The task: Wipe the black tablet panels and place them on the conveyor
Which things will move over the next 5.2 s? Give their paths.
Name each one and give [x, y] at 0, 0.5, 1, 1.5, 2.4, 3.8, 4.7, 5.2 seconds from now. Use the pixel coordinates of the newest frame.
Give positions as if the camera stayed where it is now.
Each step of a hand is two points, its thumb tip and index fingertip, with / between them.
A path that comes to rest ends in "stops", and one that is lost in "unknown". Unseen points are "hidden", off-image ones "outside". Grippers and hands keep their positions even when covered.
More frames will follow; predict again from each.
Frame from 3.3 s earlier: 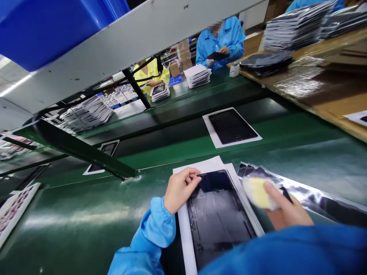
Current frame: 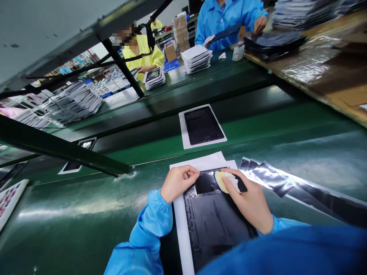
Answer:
yellow and white wiping pad: [227, 182] [226, 182] [226, 182] [226, 182] [225, 182] [224, 182] [235, 175] [241, 171]
left hand: [196, 176]/[199, 176] [196, 176]/[199, 176] [196, 175]/[198, 176] [196, 176]/[199, 176] [197, 177]/[199, 175] [188, 190]/[197, 181] [193, 194]/[204, 193] [204, 171]/[203, 171]

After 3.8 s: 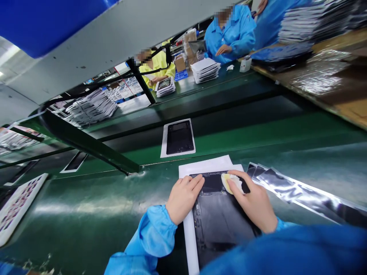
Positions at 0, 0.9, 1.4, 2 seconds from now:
yellow and white wiping pad: [231, 183] [242, 178] [248, 174] [236, 168]
black tablet panel: [222, 218] [222, 218] [222, 216] [213, 204]
left hand: [195, 190]/[204, 183] [201, 194]/[211, 194] [211, 173]/[210, 174] [206, 162]/[206, 166]

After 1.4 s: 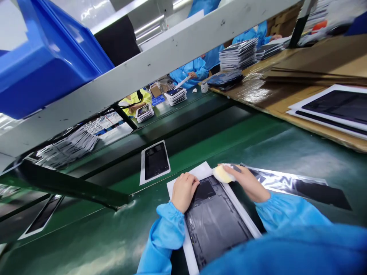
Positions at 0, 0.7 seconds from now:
yellow and white wiping pad: [224, 174] [215, 172]
black tablet panel: [214, 222] [204, 211]
left hand: [197, 182]/[196, 183] [189, 173]/[191, 177]
right hand: [221, 165]/[218, 168] [210, 162]/[211, 168]

